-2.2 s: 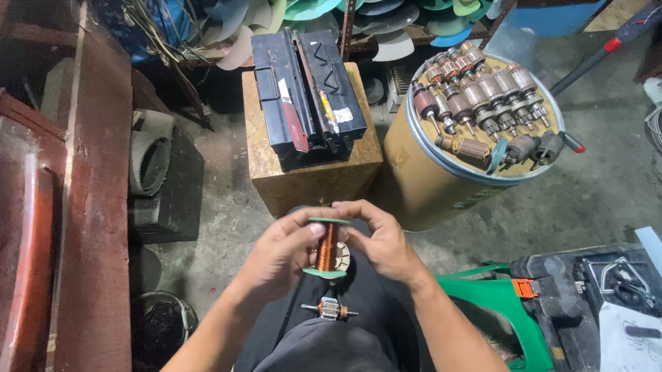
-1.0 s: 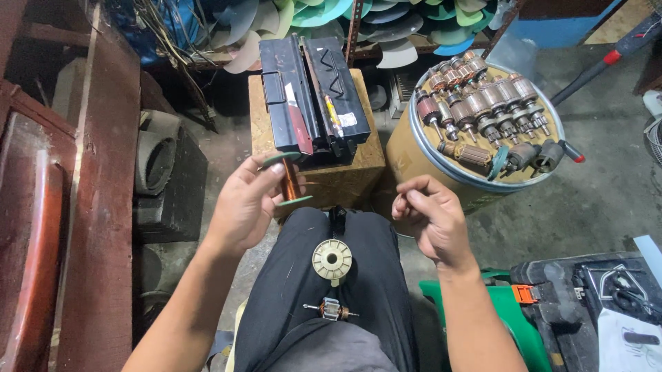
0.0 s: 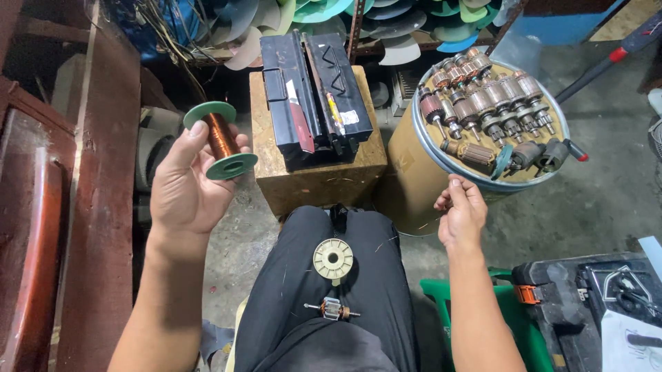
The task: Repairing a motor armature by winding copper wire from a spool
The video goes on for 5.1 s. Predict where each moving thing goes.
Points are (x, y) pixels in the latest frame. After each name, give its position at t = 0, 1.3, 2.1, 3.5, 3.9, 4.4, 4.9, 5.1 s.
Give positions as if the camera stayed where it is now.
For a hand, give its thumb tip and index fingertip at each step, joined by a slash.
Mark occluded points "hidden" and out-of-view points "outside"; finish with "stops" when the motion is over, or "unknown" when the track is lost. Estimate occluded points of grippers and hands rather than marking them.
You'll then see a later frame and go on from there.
green spool of copper wire: (220, 139) (423, 168) (531, 211) (342, 207) (344, 195) (317, 207) (220, 161) (221, 161)
left hand: (196, 125)/(208, 122) (315, 226)/(316, 185) (282, 176)/(300, 179) (340, 252)/(363, 248) (309, 227)/(319, 235) (323, 210)/(325, 200) (207, 153)/(239, 157) (201, 155)/(248, 165)
right hand: (455, 180)/(455, 177) (412, 182)/(417, 156) (538, 228)/(530, 186) (346, 205)/(330, 199) (350, 193)/(337, 178) (323, 229)/(314, 205) (408, 208)/(395, 190) (374, 212)/(373, 183)

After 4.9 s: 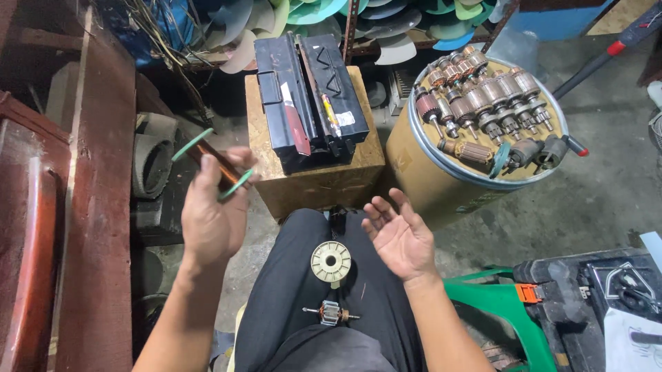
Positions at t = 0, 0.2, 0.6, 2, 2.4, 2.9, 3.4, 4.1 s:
green spool of copper wire: (215, 164) (215, 165) (194, 117) (110, 115) (221, 154) (245, 177) (237, 163) (287, 214)
left hand: (201, 157)/(234, 159) (194, 160)/(243, 168) (161, 110)/(216, 122) (92, 109)/(131, 110) (216, 140)/(240, 154) (260, 168)/(262, 180) (234, 160)/(262, 166) (314, 229)/(315, 221)
right hand: (407, 207)/(393, 189) (373, 212)/(371, 183) (334, 220)/(323, 221) (439, 211)/(428, 202) (432, 233)/(423, 221) (422, 212)/(425, 192) (321, 229)/(314, 213) (356, 222)/(349, 221)

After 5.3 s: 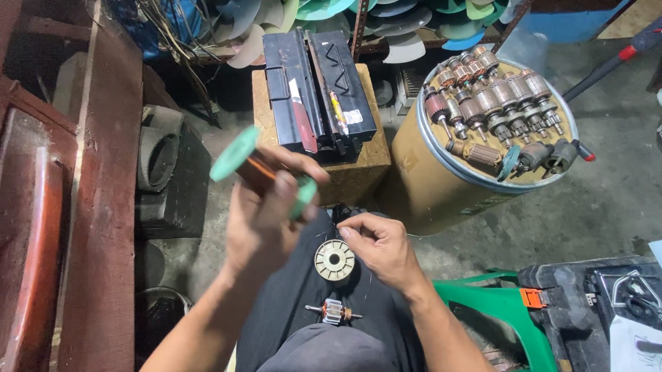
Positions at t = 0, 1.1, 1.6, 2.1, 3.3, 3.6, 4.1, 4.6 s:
green spool of copper wire: (263, 175) (276, 222) (294, 214) (308, 245) (313, 249) (328, 256) (326, 246) (330, 238)
left hand: (281, 172)/(289, 165) (312, 246)/(316, 230) (313, 231)/(306, 219) (324, 255)/(324, 226) (331, 255)/(329, 219) (336, 257)/(330, 235) (320, 248)/(324, 217) (326, 267)/(322, 219)
right hand: (344, 236)/(340, 234) (359, 235)/(349, 227) (350, 242)/(341, 237) (341, 234)/(335, 236) (346, 239)/(339, 238) (352, 231)/(341, 227) (338, 255)/(336, 227) (339, 256)/(346, 217)

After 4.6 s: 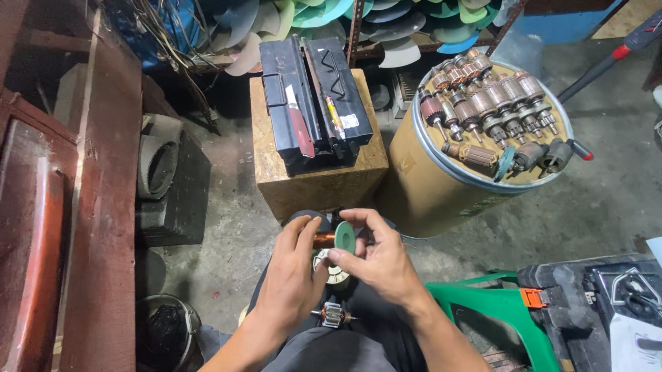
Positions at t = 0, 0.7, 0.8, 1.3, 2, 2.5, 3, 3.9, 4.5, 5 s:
green spool of copper wire: (327, 239) (330, 250) (334, 247) (337, 242) (330, 217) (327, 225) (335, 232) (353, 239) (352, 231) (364, 220)
left hand: (323, 268)/(318, 220) (319, 223)/(323, 217) (316, 218)/(321, 217) (314, 222)/(321, 225) (320, 232)/(326, 234) (320, 238)/(324, 242) (332, 250)/(333, 258) (307, 228)/(315, 238) (315, 232)/(319, 220) (328, 245)/(329, 256)
right hand: (335, 257)/(342, 218) (343, 267)/(343, 228) (348, 262)/(345, 224) (338, 264)/(338, 228) (340, 252)/(347, 222) (352, 238)/(343, 228) (343, 245)/(341, 231) (347, 250)/(347, 238) (349, 244)/(348, 231) (358, 230)/(359, 213)

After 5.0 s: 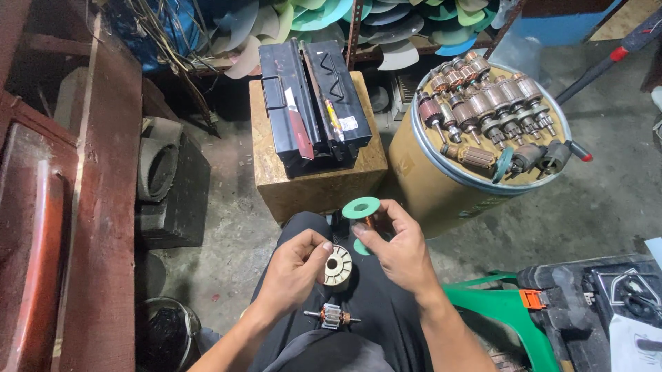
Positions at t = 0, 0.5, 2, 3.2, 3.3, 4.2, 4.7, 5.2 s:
green spool of copper wire: (364, 222) (370, 233) (353, 219) (325, 215) (326, 213) (306, 232) (243, 143) (283, 155)
left hand: (328, 247)/(329, 258) (317, 238)/(324, 237) (332, 261)/(346, 249) (325, 247)/(314, 212) (324, 250)/(318, 216) (296, 257)/(295, 216) (227, 163)/(216, 135) (272, 169)/(259, 141)
right hand: (358, 232)/(359, 215) (367, 241)/(366, 224) (362, 228)/(363, 200) (344, 250)/(337, 248) (333, 260)/(332, 255) (380, 217)/(379, 206) (405, 220)/(404, 208) (386, 214)/(392, 195)

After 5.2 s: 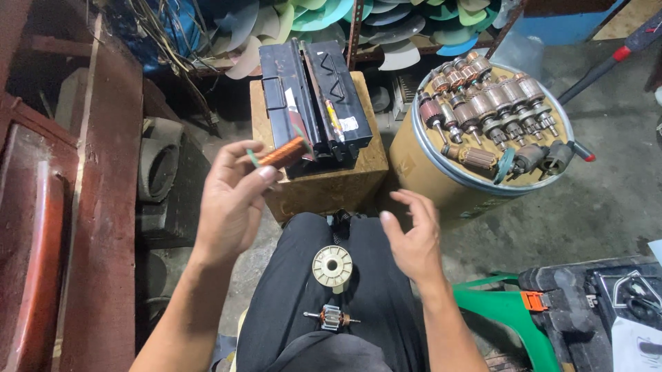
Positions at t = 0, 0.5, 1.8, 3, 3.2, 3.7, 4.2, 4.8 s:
green spool of copper wire: (281, 155) (329, 199) (287, 191) (324, 216) (320, 214) (330, 239) (318, 216) (328, 241)
left hand: (270, 169)/(257, 141) (300, 200)/(322, 179) (297, 217)/(275, 182) (318, 253)/(310, 210) (313, 251)/(301, 205) (315, 265)/(320, 217) (314, 247)/(310, 208) (327, 268)/(325, 232)
right hand: (385, 214)/(391, 194) (328, 260)/(339, 198) (442, 201)/(429, 199) (336, 233)/(335, 211) (342, 239)/(338, 222) (391, 204)/(390, 200) (394, 220)/(393, 216) (358, 239)/(354, 239)

